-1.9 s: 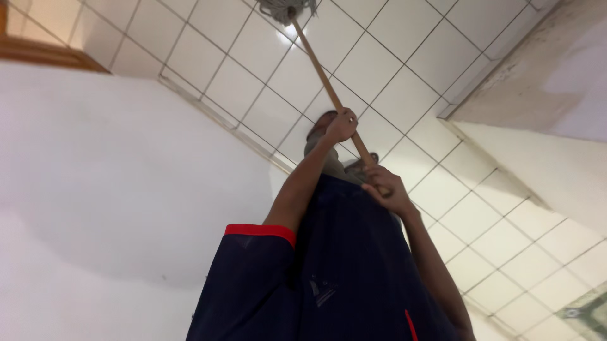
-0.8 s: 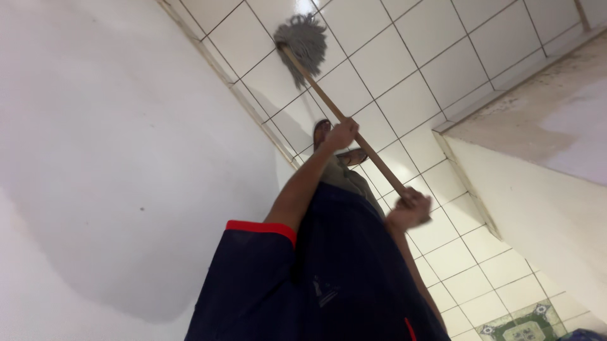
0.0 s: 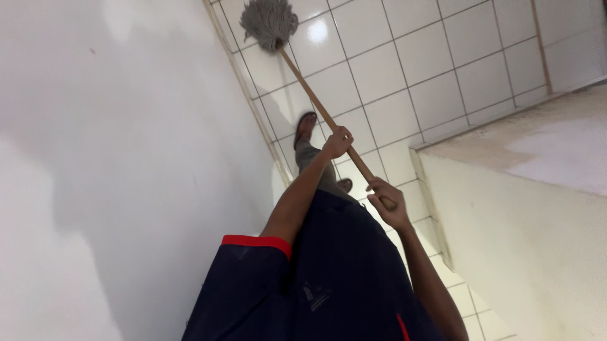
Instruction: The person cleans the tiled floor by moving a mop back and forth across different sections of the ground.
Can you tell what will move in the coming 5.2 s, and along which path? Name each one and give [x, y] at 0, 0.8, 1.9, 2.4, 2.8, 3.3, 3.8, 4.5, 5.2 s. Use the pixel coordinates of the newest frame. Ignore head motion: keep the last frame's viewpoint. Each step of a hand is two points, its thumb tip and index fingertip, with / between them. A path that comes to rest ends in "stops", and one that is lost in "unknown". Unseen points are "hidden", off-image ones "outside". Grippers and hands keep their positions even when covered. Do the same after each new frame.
grey string mop with wooden handle: [308, 90] [315, 143] [276, 69] [344, 201] [392, 227] [386, 150] [397, 170] [441, 217] [511, 182]
left hand: [353, 136]/[351, 136] [356, 170]/[351, 163] [326, 110]/[321, 108] [393, 222]/[384, 219] [413, 248]/[410, 238] [386, 187]/[375, 170] [396, 218]/[391, 217] [409, 225]/[405, 226] [428, 183]/[426, 187]
right hand: [368, 195]/[372, 199] [429, 242]/[418, 249] [343, 135]/[340, 129] [470, 302]/[458, 294] outside [393, 254]/[393, 253] [423, 301]/[417, 296] [439, 330]/[431, 333] [450, 188]/[448, 196]

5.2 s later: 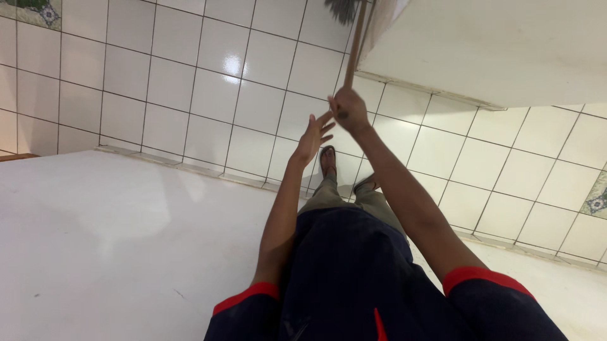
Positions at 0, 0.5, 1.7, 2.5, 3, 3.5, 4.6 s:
grey string mop with wooden handle: [356, 45] [373, 73] [308, 128] [304, 165] [384, 197] [343, 159] [321, 207]
left hand: [314, 116]/[329, 114] [354, 130]/[342, 106] [338, 140]/[338, 131] [318, 169]/[305, 161] [383, 171]/[363, 158] [399, 128]/[401, 142] [391, 184]/[389, 184]
right hand: [328, 101]/[334, 108] [378, 141]/[375, 146] [472, 169]/[460, 175] [407, 183]/[415, 195] [497, 212]/[511, 217] [516, 115]/[518, 131] [442, 197]/[432, 198]

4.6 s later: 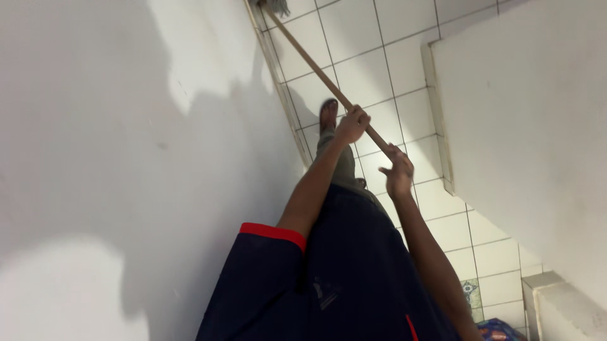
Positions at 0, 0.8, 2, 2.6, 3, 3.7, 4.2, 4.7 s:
grey string mop with wooden handle: [306, 58] [382, 196] [321, 91] [403, 177] [402, 137] [423, 79] [428, 150] [460, 228]
left hand: [369, 117]/[365, 118] [414, 207]/[411, 197] [355, 139]/[342, 123] [424, 190]/[422, 193] [409, 154]/[402, 161] [386, 91]/[365, 76] [420, 194]/[416, 168] [450, 250]/[455, 242]
right hand: [399, 153]/[389, 150] [510, 308]/[495, 313] [377, 195]/[373, 197] [528, 290]/[513, 303] [452, 263]/[446, 270] [412, 194]/[414, 194] [434, 283]/[433, 285] outside

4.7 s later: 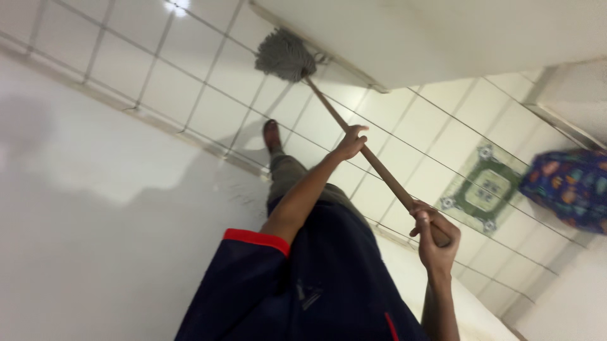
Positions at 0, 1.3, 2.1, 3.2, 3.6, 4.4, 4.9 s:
grey string mop with wooden handle: [334, 114] [255, 85] [339, 144] [242, 179] [329, 209] [410, 222] [340, 178]
left hand: [368, 137]/[370, 128] [296, 102]/[270, 90] [389, 123]/[382, 144] [296, 170]/[294, 167] [383, 191]/[377, 190] [430, 204]/[423, 191] [370, 174]/[350, 170]
right hand: [421, 212]/[413, 219] [373, 139]/[369, 153] [493, 157]/[493, 166] [325, 199]/[322, 202] [452, 228]/[458, 236] [542, 298]/[545, 302] [414, 240]/[422, 239]

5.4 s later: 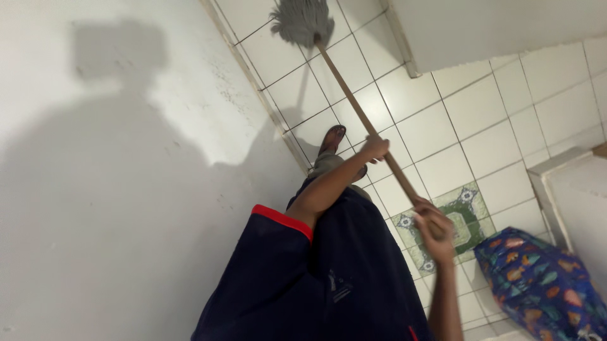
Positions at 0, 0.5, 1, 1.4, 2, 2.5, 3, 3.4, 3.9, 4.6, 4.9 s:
grey string mop with wooden handle: [345, 89] [414, 147] [390, 69] outside [415, 121] [452, 212] [375, 164] [314, 111] [316, 132] [317, 159] [287, 137]
left hand: [388, 139]/[379, 146] [444, 176]/[441, 178] [397, 96]/[396, 89] [352, 45]/[351, 35] [450, 167]/[423, 150] [487, 226]/[477, 227] [417, 201]/[423, 188] [331, 147]/[328, 135] [373, 165]/[367, 156] [353, 166]/[347, 158] [323, 149]/[318, 145]
right hand: [414, 216]/[414, 224] [555, 292]/[530, 290] [431, 193]/[419, 191] [407, 77]/[402, 76] [464, 235]/[460, 237] [599, 336]/[580, 340] [491, 266]/[475, 263] [378, 156]/[367, 155] [405, 237]/[406, 239] [433, 226]/[436, 236] [374, 204]/[370, 211]

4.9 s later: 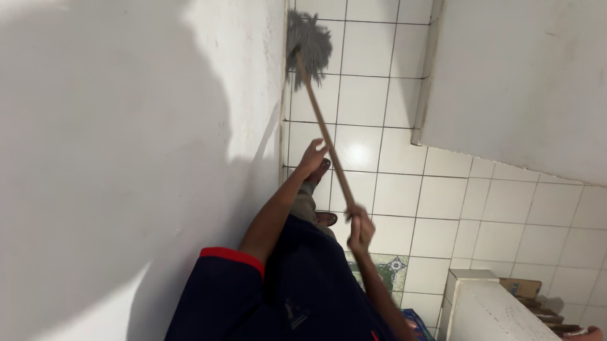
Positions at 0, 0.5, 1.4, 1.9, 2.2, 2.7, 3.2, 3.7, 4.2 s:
grey string mop with wooden handle: [316, 109] [331, 32] [320, 209] [346, 287] [366, 275] [392, 192] [392, 204] [409, 287] [406, 254]
left hand: [328, 146]/[323, 140] [313, 145]/[313, 143] [345, 244]/[335, 239] [368, 305]/[366, 308] [376, 285]/[374, 286] [393, 230]/[386, 209] [386, 259]/[369, 237] [403, 308]/[397, 312] [403, 280]/[397, 274]
right hand: [356, 214]/[347, 219] [347, 67]/[341, 69] [365, 333]/[360, 329] outside outside [384, 293]/[382, 295] [378, 333]/[375, 334] outside outside

